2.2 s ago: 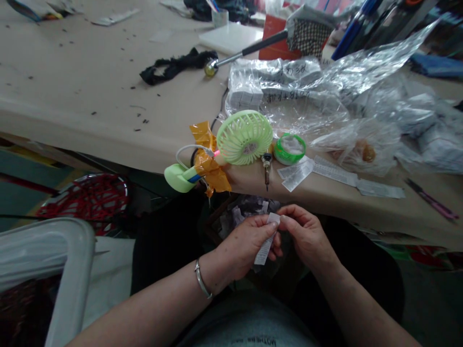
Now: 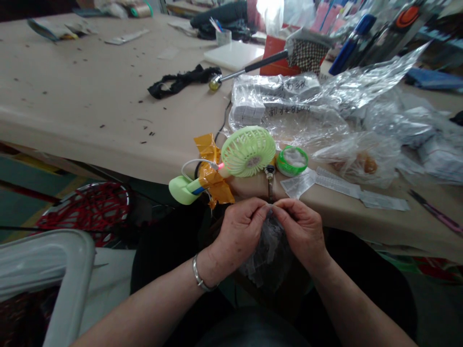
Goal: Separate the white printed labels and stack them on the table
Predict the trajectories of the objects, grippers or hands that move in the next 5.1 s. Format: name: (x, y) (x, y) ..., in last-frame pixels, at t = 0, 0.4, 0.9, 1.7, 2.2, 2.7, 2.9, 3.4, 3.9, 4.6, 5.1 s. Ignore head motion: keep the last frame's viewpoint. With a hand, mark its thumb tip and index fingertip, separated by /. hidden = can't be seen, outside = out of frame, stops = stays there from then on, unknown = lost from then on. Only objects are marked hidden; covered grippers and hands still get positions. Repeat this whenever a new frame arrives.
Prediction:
white printed label: hidden (303, 177) (304, 182) (297, 230) (284, 241) (292, 243) (294, 244) hidden hidden hidden hidden
white printed label: hidden hidden hidden hidden (326, 192) (333, 196) (332, 210) (290, 240) (288, 244) (291, 248) hidden
white printed label: hidden hidden hidden hidden hidden hidden hidden hidden (384, 198) (376, 228) (283, 248)
left hand: (267, 207)/(272, 215) (255, 223)/(261, 218) (257, 230)/(262, 230) (306, 215)/(304, 218) (293, 224)/(297, 226) (300, 226)/(304, 227) (301, 226)/(309, 228) (303, 224)/(301, 229) (296, 228)/(298, 227) (300, 231)/(303, 231) (295, 231)/(294, 233)
right hand: (274, 209)/(272, 209) (307, 196)/(299, 190) (310, 191)/(305, 188) (309, 246)/(298, 245) (325, 206)/(327, 196) (332, 207)/(327, 200) (331, 226)/(324, 221) (296, 255)/(285, 252) (358, 218)/(381, 195) (369, 240)/(368, 235) (291, 258)/(283, 258)

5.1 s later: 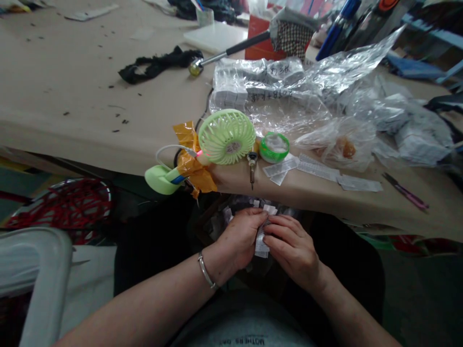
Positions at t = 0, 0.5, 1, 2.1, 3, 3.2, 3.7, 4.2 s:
white printed label: (263, 233) (264, 235) (265, 247) (259, 244) (245, 233) (250, 210) (250, 199) (251, 196)
left hand: (275, 217)/(274, 218) (275, 216)/(278, 219) (285, 230)/(287, 239) (278, 230)/(278, 238) (262, 219)/(262, 234) (256, 213)/(263, 219) (248, 196)/(255, 204) (248, 193)/(252, 204)
right hand: (271, 242)/(264, 243) (277, 242)/(275, 230) (275, 222)/(277, 226) (271, 232)/(266, 211) (255, 211)/(257, 216) (256, 206)/(258, 212) (255, 195)/(255, 201) (257, 192)/(255, 198)

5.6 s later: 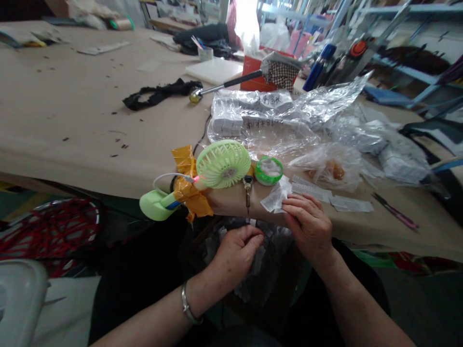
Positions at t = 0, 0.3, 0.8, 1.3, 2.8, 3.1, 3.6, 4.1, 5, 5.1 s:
white printed label: (282, 193) (282, 231) (275, 250) (279, 252) hidden hidden hidden hidden hidden hidden
white printed label: hidden hidden hidden (316, 207) (276, 257) (277, 259) hidden hidden hidden hidden
white printed label: hidden hidden hidden hidden (346, 215) (351, 223) (272, 264) (270, 265) (267, 274) (265, 272)
left hand: (263, 238)/(268, 244) (279, 219)/(290, 227) (282, 231)/(288, 235) (286, 233)/(294, 238) (286, 238)/(289, 242) (288, 241)/(293, 246) (287, 243)/(285, 246) (285, 244)/(285, 247) (284, 254)/(284, 269) (282, 250)/(281, 264)
right hand: (286, 211)/(281, 211) (289, 242)/(283, 243) (300, 212)/(303, 196) (318, 221)/(312, 218) (349, 226)/(345, 217) (348, 236)/(347, 231) (281, 266)/(272, 269) (278, 270)/(270, 272) (279, 258)/(269, 239) (276, 255)/(270, 234)

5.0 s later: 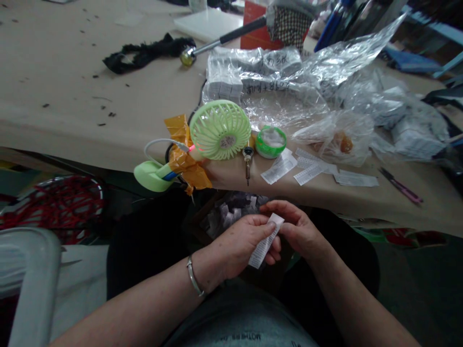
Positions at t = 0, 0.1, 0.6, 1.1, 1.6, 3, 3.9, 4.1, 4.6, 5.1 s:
white printed label: (265, 242) (263, 240) (251, 236) (247, 204) (248, 195) hidden hidden hidden hidden hidden
white printed label: hidden hidden hidden hidden hidden hidden (282, 172) (276, 204) (275, 215) hidden
white printed label: (310, 173) (310, 173) (310, 173) (310, 173) (310, 173) (310, 173) (310, 173) (310, 173) (309, 176) (285, 216)
left hand: (283, 224)/(282, 238) (280, 220)/(279, 233) (267, 214)/(268, 227) (252, 207)/(258, 215) (244, 192)/(251, 200) (235, 206)/(242, 203) (275, 193)/(281, 203) (283, 187)/(290, 195) (285, 202)/(288, 205) (298, 202)/(296, 208)
right hand: (277, 228)/(268, 211) (275, 225)/(270, 206) (267, 214)/(264, 207) (252, 201)/(252, 205) (251, 190)/(249, 193) (272, 156)/(272, 141) (286, 193)/(281, 193) (285, 220)/(277, 222) (308, 189)/(301, 184) (291, 231)/(280, 231)

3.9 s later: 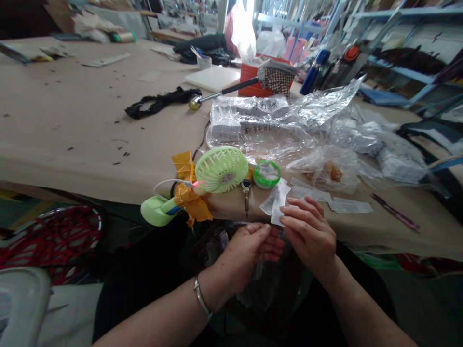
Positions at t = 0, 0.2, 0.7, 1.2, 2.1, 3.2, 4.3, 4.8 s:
white printed label: (279, 203) (276, 237) (276, 247) hidden hidden hidden hidden hidden
white printed label: (304, 203) (304, 203) (306, 205) (286, 249) (282, 256) hidden hidden hidden
white printed label: hidden hidden hidden hidden (345, 216) (275, 259) (278, 279) (269, 270)
left hand: (274, 225)/(281, 235) (281, 220)/(288, 227) (285, 233)/(288, 235) (296, 234)/(295, 240) (290, 240)/(294, 243) (285, 241)/(284, 245) (294, 261)/(296, 276) (283, 251)/(286, 263)
right hand: (285, 224)/(280, 225) (285, 254)/(277, 256) (305, 218)/(299, 213) (293, 265)/(281, 265) (345, 227)/(342, 219) (281, 274)/(273, 276) (289, 268)/(279, 253) (281, 256)/(273, 238)

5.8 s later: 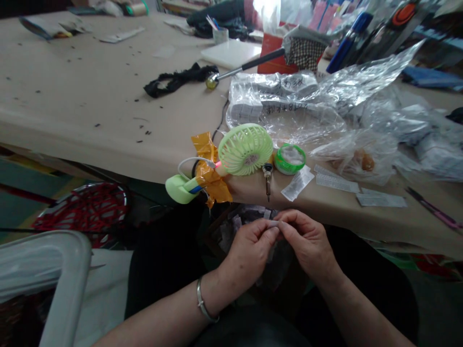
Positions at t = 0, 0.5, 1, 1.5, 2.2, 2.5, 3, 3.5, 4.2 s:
white printed label: (272, 227) (269, 213) (269, 209) (267, 201) hidden hidden hidden hidden hidden
white printed label: hidden hidden hidden hidden (304, 180) (308, 198) (295, 233) (300, 235) (302, 256)
white printed label: hidden hidden hidden hidden hidden hidden (331, 180) (329, 209) (298, 241)
left hand: (280, 229)/(287, 239) (265, 210)/(272, 217) (264, 207)/(270, 216) (263, 203)/(269, 214) (260, 225)/(267, 225) (290, 219)/(294, 228) (305, 218)/(309, 223) (308, 222)/(315, 225) (311, 225)/(317, 230)
right hand: (280, 224)/(279, 230) (274, 210)/(272, 215) (274, 204)/(273, 211) (272, 202)/(271, 209) (301, 202)/(296, 192) (312, 211)/(305, 206) (320, 203)/(333, 181) (331, 218)/(323, 217) (332, 239)/(328, 226)

